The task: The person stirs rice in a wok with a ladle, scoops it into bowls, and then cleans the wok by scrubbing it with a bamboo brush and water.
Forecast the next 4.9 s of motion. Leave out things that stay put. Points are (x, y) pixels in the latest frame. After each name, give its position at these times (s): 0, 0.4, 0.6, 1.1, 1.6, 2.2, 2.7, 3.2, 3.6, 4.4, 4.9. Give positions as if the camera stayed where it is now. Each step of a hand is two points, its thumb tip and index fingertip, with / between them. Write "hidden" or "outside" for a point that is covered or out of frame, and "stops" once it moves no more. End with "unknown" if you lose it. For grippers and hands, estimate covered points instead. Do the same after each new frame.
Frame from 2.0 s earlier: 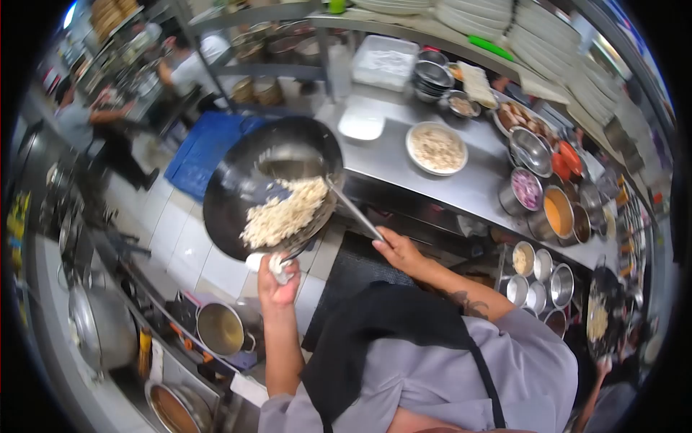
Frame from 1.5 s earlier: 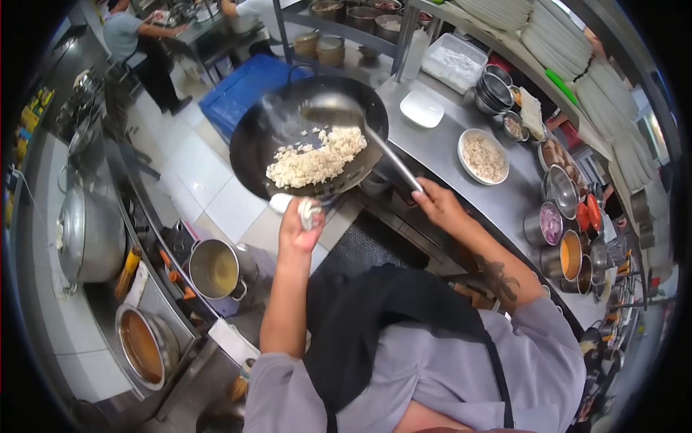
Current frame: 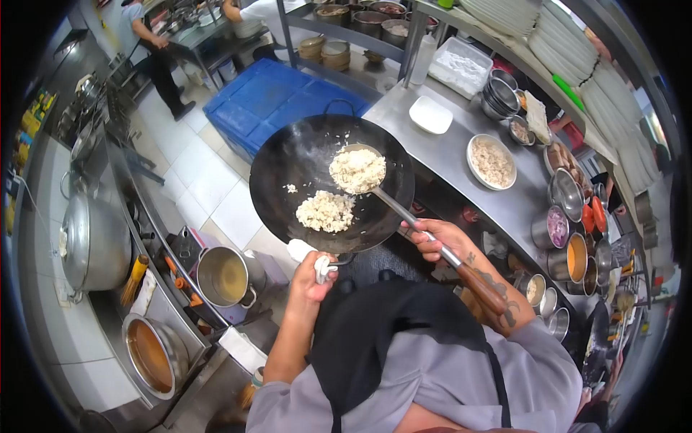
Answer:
black wok: (332, 184) (363, 171) (362, 175) (347, 187) (356, 165) (325, 152) (289, 195) (312, 200) (357, 187) (420, 160) (447, 152)
steel ladle with wooden handle: (411, 219) (482, 169) (473, 148) (466, 144) (473, 132) (385, 160) (363, 178) (361, 224) (451, 225) (530, 199) (538, 190)
white cloth: (313, 259) (330, 253) (332, 263) (328, 275) (327, 247) (313, 219) (289, 231) (308, 260) (325, 262) (370, 244) (397, 231)
left hand: (321, 252)/(324, 255) (337, 246)/(341, 250) (338, 254)/(343, 257) (332, 265)/(335, 268) (330, 238)/(335, 241) (316, 209)/(319, 212) (291, 215)/(293, 215) (311, 251)/(316, 255) (334, 256)/(337, 261) (375, 236)/(381, 239) (402, 223)/(408, 226)
right hand: (419, 224)/(409, 226) (483, 171)/(476, 169) (471, 153)/(470, 151) (465, 159)/(471, 148) (472, 154)/(472, 139) (421, 176)/(407, 157) (374, 196)/(367, 188) (348, 221)/(349, 226) (460, 229)/(447, 229) (529, 210)/(530, 203) (540, 211)/(545, 196)

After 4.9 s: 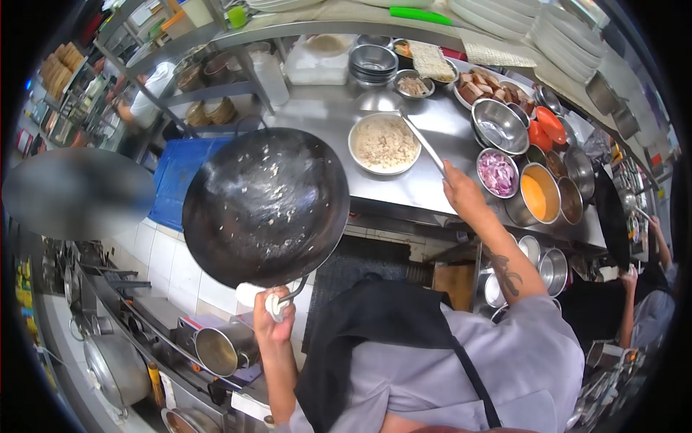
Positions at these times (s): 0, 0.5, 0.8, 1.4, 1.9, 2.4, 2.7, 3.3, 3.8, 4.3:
black wok: (266, 208) (274, 166) (274, 151) (274, 156) (198, 221) (190, 310) (247, 388) outside stops
steel ladle with wooden handle: (435, 158) (345, 129) (391, 122) (451, 135) (279, 192) (229, 218) (217, 325) (236, 421) outside outside
white cloth: (264, 300) (276, 257) (274, 236) (268, 229) (215, 297) (257, 344) (305, 388) (304, 429) (318, 431) (365, 403)
left hand: (268, 289)/(272, 290) (286, 247)/(291, 247) (287, 226)/(291, 228) (273, 217)/(276, 219) (228, 282)/(232, 285) (258, 325)/(258, 319) (297, 373)/(298, 369) (294, 417)/(294, 416) (305, 422)/(301, 418) (352, 388)/(354, 390)
right hand: (448, 182)/(448, 161) (374, 142)/(357, 126) (418, 134)/(400, 118) (488, 153)/(466, 133) (333, 187)/(302, 184) (267, 186)/(244, 193) (245, 297)/(227, 304) (254, 398)/(252, 399) outside outside

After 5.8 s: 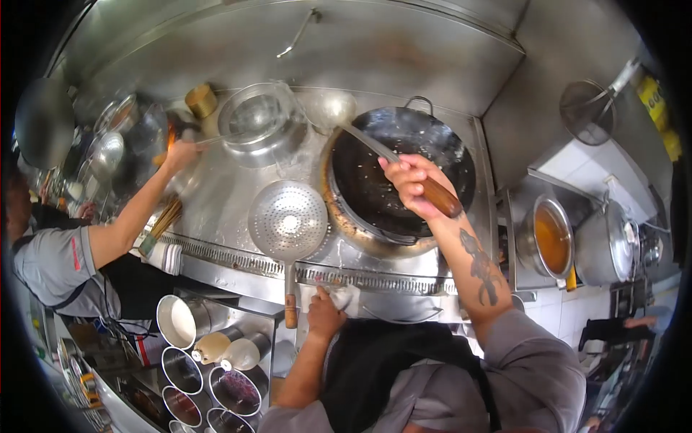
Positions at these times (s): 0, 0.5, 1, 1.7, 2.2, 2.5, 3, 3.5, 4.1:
black wok: (402, 173) (417, 176) (416, 181) (387, 176) (387, 176) (401, 175) stops
steel ladle with wooden handle: (384, 153) (477, 186) (474, 217) (289, 126) (290, 129) (388, 169) (470, 184) (455, 242) (373, 211)
white cloth: (339, 297) (359, 316) (359, 316) (326, 303) (334, 301) stops
left hand: (343, 314)/(317, 288) (429, 247)/(424, 242) (432, 247)/(424, 249) (311, 324)/(305, 309) (344, 306)/(343, 290) (415, 252)/(409, 248) (435, 247)/(425, 251) (452, 260)/(454, 264) (335, 259)/(340, 237)
right hand: (408, 158)/(389, 160) (478, 218)/(474, 213) (477, 266)/(480, 256) (292, 144)/(295, 147) (304, 125)/(291, 132) (410, 175)/(391, 179) (465, 207)/(465, 206) (454, 267)/(445, 267) (464, 288)/(470, 285)

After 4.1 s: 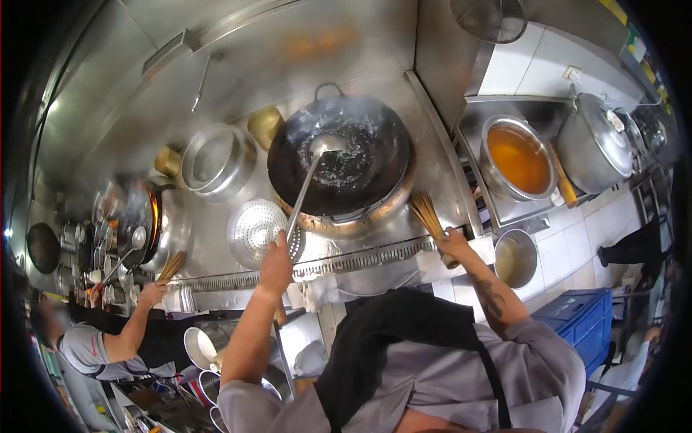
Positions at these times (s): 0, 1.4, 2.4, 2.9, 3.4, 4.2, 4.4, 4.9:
steel ladle with wooden handle: (299, 202) (283, 221) (282, 216) (276, 212) (281, 206) (274, 213) stops
bamboo wok brush: (434, 227) (337, 174) (349, 161) (353, 157) (341, 169) (343, 151) (331, 174) (352, 144)
left hand: (281, 254)/(278, 234) (260, 261)/(257, 250) (252, 253)/(255, 241) (251, 247)/(255, 227) (242, 228)/(243, 226) (254, 241)/(245, 237) (254, 236)/(245, 232) (257, 239)/(249, 237)
right hand: (436, 242)/(444, 236) (365, 170)/(363, 161) (374, 168)/(375, 157) (374, 166)/(378, 159) (366, 168)/(368, 165) (363, 158)/(364, 153) (357, 181)/(361, 174) (369, 154)/(373, 149)

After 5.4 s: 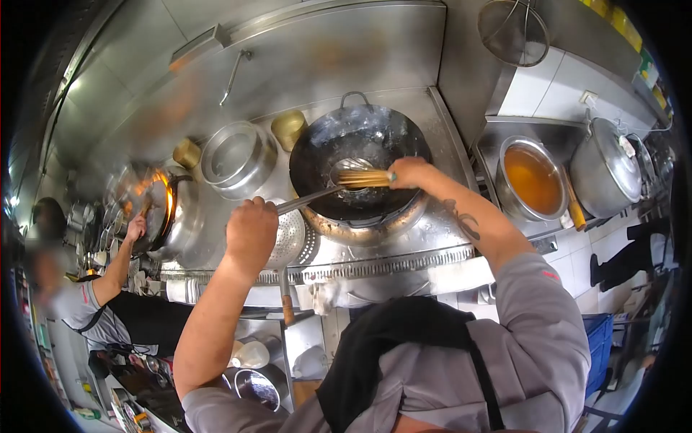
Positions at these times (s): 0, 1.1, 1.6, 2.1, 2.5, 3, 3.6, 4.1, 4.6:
steel ladle with wooden handle: (302, 201) (305, 225) (297, 219) (298, 218) (303, 223) (300, 223) (280, 203) (308, 179) (434, 212)
bamboo wok brush: (371, 179) (375, 159) (405, 164) (388, 157) (398, 171) (409, 161) (414, 87) (464, 159) (508, 169)
left hand: (265, 220)/(266, 216) (279, 263)/(270, 261) (271, 267)/(266, 265) (278, 271)/(272, 273) (273, 265)/(266, 263) (281, 264)/(276, 260) (267, 260)/(259, 265) (302, 244)/(295, 243) (439, 234)/(433, 226)
right hand: (396, 185)/(396, 179) (394, 172)/(398, 162) (416, 174)/(419, 162) (405, 170)/(408, 158) (412, 181)/(417, 170) (426, 167)/(431, 158) (437, 113)/(437, 91) (478, 184)/(475, 182) (521, 205)/(512, 200)

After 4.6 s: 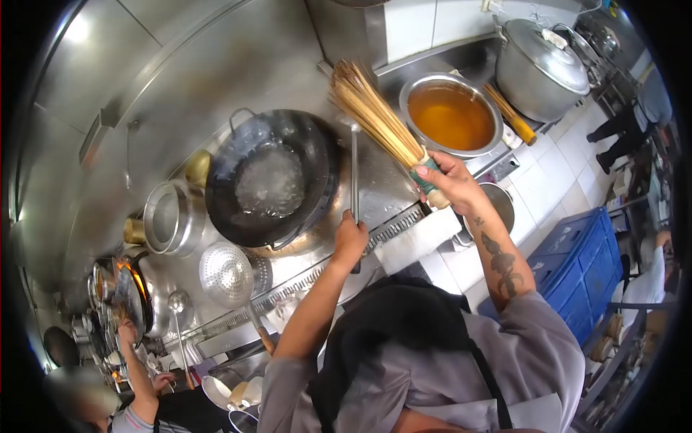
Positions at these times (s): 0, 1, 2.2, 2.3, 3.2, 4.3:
steel ladle with wooden handle: (355, 195) (406, 189) stops
bamboo wok brush: (389, 132) (267, 218) (235, 163) (222, 200) (276, 162) (224, 197)
left hand: (360, 221)/(352, 214) (340, 297)/(346, 286) (305, 361)/(308, 356) (309, 357)/(312, 351) (299, 357)/(304, 350) (310, 349)/(308, 338)
right hand: (419, 169)/(412, 163) (295, 205)/(287, 197) (252, 169)/(254, 163) (241, 204)/(245, 198) (291, 160)/(292, 152) (243, 197)/(246, 189)

